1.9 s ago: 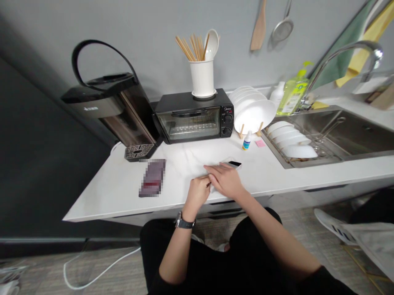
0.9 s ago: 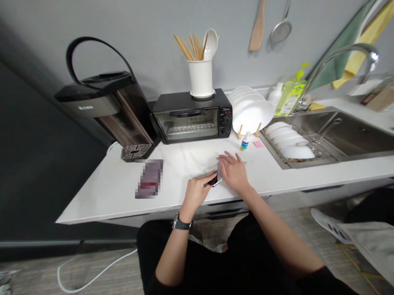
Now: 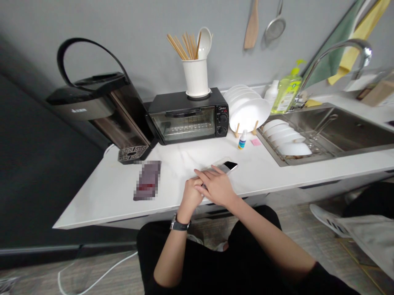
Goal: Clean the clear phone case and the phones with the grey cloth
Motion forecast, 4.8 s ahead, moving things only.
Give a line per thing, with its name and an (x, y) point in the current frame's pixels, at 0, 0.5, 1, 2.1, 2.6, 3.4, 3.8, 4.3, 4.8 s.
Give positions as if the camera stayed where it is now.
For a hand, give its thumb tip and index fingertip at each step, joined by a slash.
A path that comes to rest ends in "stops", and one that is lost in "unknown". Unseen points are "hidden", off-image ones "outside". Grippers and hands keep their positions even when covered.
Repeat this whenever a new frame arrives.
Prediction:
pink smartphone: (222, 170) (222, 169) (215, 175) (233, 165) (223, 167) (214, 176) (213, 175) (210, 171) (212, 177)
grey cloth: (217, 166) (214, 167) (220, 166) (234, 157) (231, 152) (222, 164) (221, 163) (220, 164) (218, 158)
left hand: (204, 184)/(208, 189) (204, 184)/(209, 185) (206, 182)/(216, 176) (232, 171)/(236, 162) (224, 174)/(226, 167) (217, 174)/(217, 170) (213, 173)/(214, 169) (209, 170)/(211, 168) (212, 172)/(214, 170)
right hand: (195, 186)/(195, 171) (201, 178)/(197, 172) (220, 161)/(214, 163) (248, 150)/(235, 157) (236, 147)/(227, 152) (218, 155)/(213, 155) (222, 154)/(220, 159) (220, 157)/(218, 157) (218, 156)/(214, 155)

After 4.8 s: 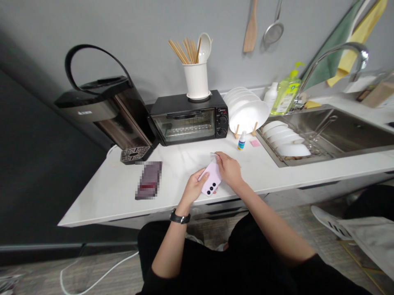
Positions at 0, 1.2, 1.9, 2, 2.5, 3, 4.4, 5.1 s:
pink smartphone: (211, 177) (209, 171) (209, 173) (213, 177) (205, 177) (203, 167) (213, 174) (210, 162)
grey cloth: (217, 159) (215, 158) (216, 157) (218, 158) (205, 161) (213, 174) (218, 163) (224, 164)
left hand: (211, 173)/(214, 170) (206, 171)/(208, 168) (208, 172)/(210, 168) (212, 176)/(215, 172) (204, 170)/(205, 170) (200, 168)/(203, 165) (210, 173)/(211, 168) (205, 165)/(205, 165)
right hand: (217, 157)/(213, 156) (218, 157)/(214, 153) (217, 158)/(215, 154) (216, 156)/(216, 159) (204, 172)/(197, 161) (213, 164)/(209, 165) (218, 161)/(218, 164) (225, 152)/(223, 158)

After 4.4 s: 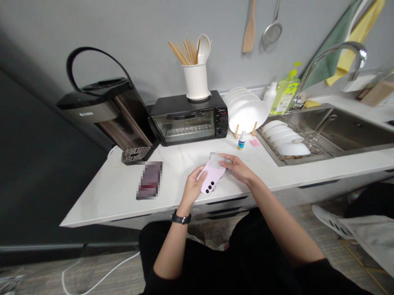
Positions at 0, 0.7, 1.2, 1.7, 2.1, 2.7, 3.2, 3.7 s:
pink smartphone: (212, 174) (209, 162) (209, 161) (209, 163) (213, 163) (219, 173) (216, 174) (215, 174)
grey cloth: (218, 162) (223, 163) (223, 162) (224, 169) (224, 175) (215, 181) stops
left hand: (209, 172)/(210, 168) (205, 165)/(205, 165) (204, 165)/(204, 164) (202, 167)/(201, 167) (209, 169)/(208, 171) (214, 180)/(217, 183) stops
right hand: (218, 161)/(218, 164) (225, 152)/(223, 158) (225, 151)/(220, 154) unknown

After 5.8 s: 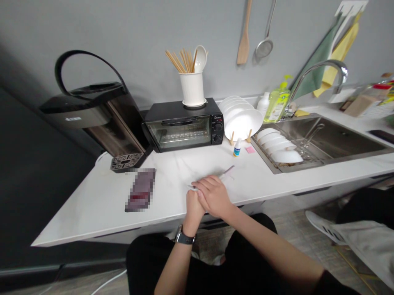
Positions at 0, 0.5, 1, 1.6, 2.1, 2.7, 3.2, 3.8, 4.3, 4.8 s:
pink smartphone: (218, 179) (217, 177) (213, 184) (217, 177) (222, 174) (208, 171) (209, 173) (217, 174) (212, 183) (217, 181)
grey cloth: (201, 184) (202, 180) (214, 192) (206, 178) (200, 188) (212, 174) (210, 169) (220, 175) (217, 176) (217, 179)
left hand: (205, 190)/(209, 196) (207, 190)/(210, 195) (209, 187)/(212, 190) (207, 187)/(210, 194) (205, 189)/(207, 197) (210, 173)/(209, 174) (209, 181)/(211, 182) (214, 182)/(218, 183) (204, 189)/(212, 178) (209, 192)/(204, 169)
right hand: (201, 187)/(196, 184) (204, 183)/(199, 182) (212, 175)/(206, 176) (205, 184)/(200, 179) (200, 194)/(192, 186) (219, 162)/(214, 173) (199, 170)/(203, 170) (209, 165)/(215, 175) (217, 176)/(213, 176) (210, 198)/(203, 186)

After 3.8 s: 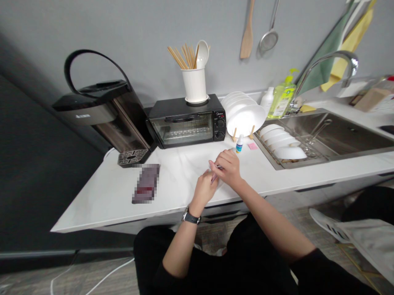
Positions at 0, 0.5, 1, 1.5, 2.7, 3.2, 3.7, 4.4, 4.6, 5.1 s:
pink smartphone: (218, 170) (213, 179) (218, 176) (221, 177) (221, 177) (217, 179) (215, 180) (223, 178) (220, 178) (219, 179)
grey cloth: (220, 170) (218, 171) (218, 174) (216, 176) (215, 176) (224, 169) (229, 173) (217, 178) (218, 173) (218, 172)
left hand: (215, 178)/(219, 178) (206, 184)/(213, 173) (210, 187)/(206, 165) (212, 187)/(203, 163) (212, 188)/(204, 164) (215, 188)/(206, 163) (217, 189)/(206, 163) (210, 188)/(210, 164) (214, 189)/(210, 165) (215, 189)/(210, 165)
right hand: (210, 160)/(216, 170) (218, 171)/(214, 172) (211, 192)/(205, 180) (211, 194)/(204, 188) (208, 199)/(204, 184) (219, 189)/(215, 175) (226, 189)/(219, 179) (204, 207)/(201, 194) (209, 195)/(204, 183) (211, 191)/(205, 178)

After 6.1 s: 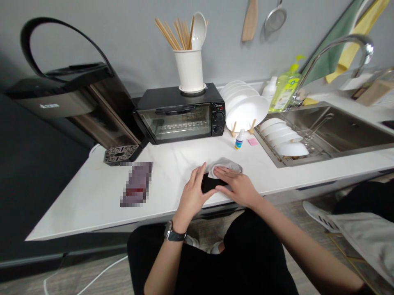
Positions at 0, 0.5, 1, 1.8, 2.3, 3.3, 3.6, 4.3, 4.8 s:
grey cloth: (223, 168) (218, 171) (215, 171) (216, 173) (219, 172) (213, 175) (231, 170) (221, 170) (222, 170)
left hand: (215, 188)/(206, 162) (211, 187)/(206, 163) (208, 187)/(206, 164) (208, 184)/(205, 162) (212, 186)/(206, 162) (204, 183)/(204, 162) (212, 185)/(205, 161) (205, 187)/(204, 163) (207, 187)/(205, 164)
right hand: (215, 189)/(211, 173) (209, 188)/(203, 178) (203, 189)/(198, 181) (201, 200)/(201, 182) (207, 196)/(207, 179) (193, 200)/(196, 180) (208, 187)/(215, 168) (200, 189)/(200, 174) (205, 185)/(203, 173)

